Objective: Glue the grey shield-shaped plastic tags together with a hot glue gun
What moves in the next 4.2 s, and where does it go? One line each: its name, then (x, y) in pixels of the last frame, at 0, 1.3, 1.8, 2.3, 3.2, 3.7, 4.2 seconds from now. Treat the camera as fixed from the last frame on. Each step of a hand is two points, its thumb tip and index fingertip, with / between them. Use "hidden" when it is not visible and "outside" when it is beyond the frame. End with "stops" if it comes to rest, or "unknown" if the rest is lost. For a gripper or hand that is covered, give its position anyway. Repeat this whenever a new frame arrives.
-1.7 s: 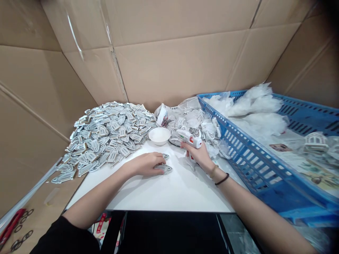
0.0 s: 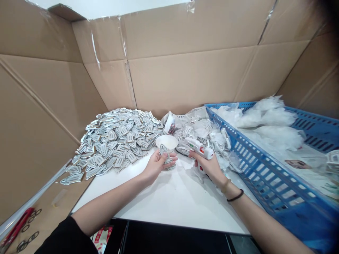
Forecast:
white hot glue gun: (200, 148) (194, 154) (188, 160) (189, 160) (189, 160) (191, 159) (195, 157)
left hand: (168, 152)/(169, 150) (168, 157)/(167, 154) (169, 155)/(169, 151) (172, 155)/(171, 151) (171, 155)/(171, 152) (169, 156)/(171, 153) (162, 156)/(162, 155)
right hand: (189, 151)/(192, 157) (183, 158)/(186, 164) (180, 164)/(186, 170) (181, 165)/(190, 171) (183, 165)/(192, 171) (182, 162)/(192, 170) (184, 162)/(185, 165)

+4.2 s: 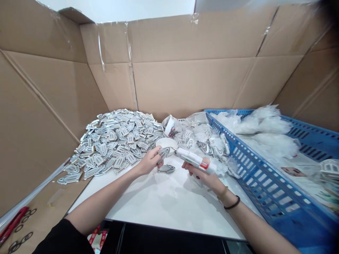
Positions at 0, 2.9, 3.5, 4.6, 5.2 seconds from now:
grey shield-shaped tag: (164, 152) (168, 159) (146, 139) hidden hidden
left hand: (163, 158)/(163, 157) (171, 153)/(169, 153) (146, 138)/(143, 140) (115, 139)/(112, 138) (172, 165)/(173, 163)
right hand: (185, 165)/(185, 169) (182, 165)/(193, 173) (187, 159)/(198, 169) stops

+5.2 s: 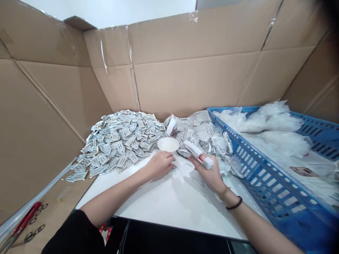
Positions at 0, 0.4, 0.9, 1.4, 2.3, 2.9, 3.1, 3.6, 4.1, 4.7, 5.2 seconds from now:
grey shield-shaped tag: (169, 167) (169, 167) (167, 171) (167, 171) (167, 171) (167, 171) (167, 171) (168, 172) (169, 175) stops
left hand: (173, 164)/(174, 162) (173, 168)/(172, 166) (169, 145)/(169, 144) (168, 146)/(170, 144) (162, 143)/(166, 145) (163, 169)/(160, 170) (165, 170)/(162, 169) (164, 170)/(163, 170) (168, 175)/(166, 173) (170, 184)/(169, 176) (167, 145)/(166, 146)

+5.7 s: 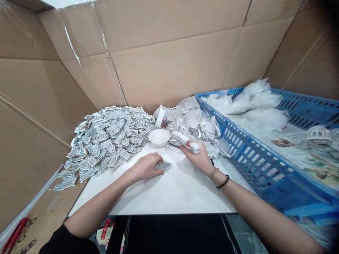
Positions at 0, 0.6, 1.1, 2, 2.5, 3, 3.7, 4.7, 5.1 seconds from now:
white hot glue gun: (186, 142) (186, 143) (187, 143) (186, 144) (185, 145) (179, 154) stops
grey shield-shaped tag: (163, 167) (155, 153) (158, 153) (154, 154) (153, 150) (155, 150) (156, 150) (156, 151) (159, 152)
left hand: (163, 174)/(163, 165) (161, 149)/(159, 152) (164, 153)/(162, 153) (158, 151)/(158, 152) (159, 152)/(158, 150) (162, 151)/(164, 154) (163, 150)/(165, 154) (160, 154)/(163, 155) (160, 159)/(160, 157)
right hand: (180, 146)/(189, 153) (179, 146)/(188, 154) (179, 147)/(188, 154) (178, 148)/(187, 155) (177, 148)/(185, 155) (173, 158)/(180, 162) (175, 159)/(184, 163) (174, 156)/(183, 162) unknown

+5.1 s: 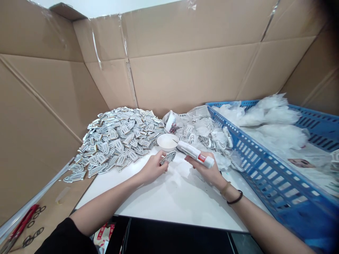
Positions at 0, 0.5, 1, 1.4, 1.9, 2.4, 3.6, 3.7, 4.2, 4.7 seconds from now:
white hot glue gun: (189, 160) (188, 161) (187, 162) (187, 162) (188, 162) (187, 161) (193, 154) (195, 153) (197, 153) (210, 147)
left hand: (169, 163)/(169, 162) (169, 154)/(164, 154) (170, 155)/(162, 155) (170, 155)/(162, 156) (169, 154)/(162, 155) (168, 154)/(164, 155) (147, 129)/(147, 129) (154, 133)/(155, 134) (164, 138)/(168, 140) (168, 140)/(171, 141)

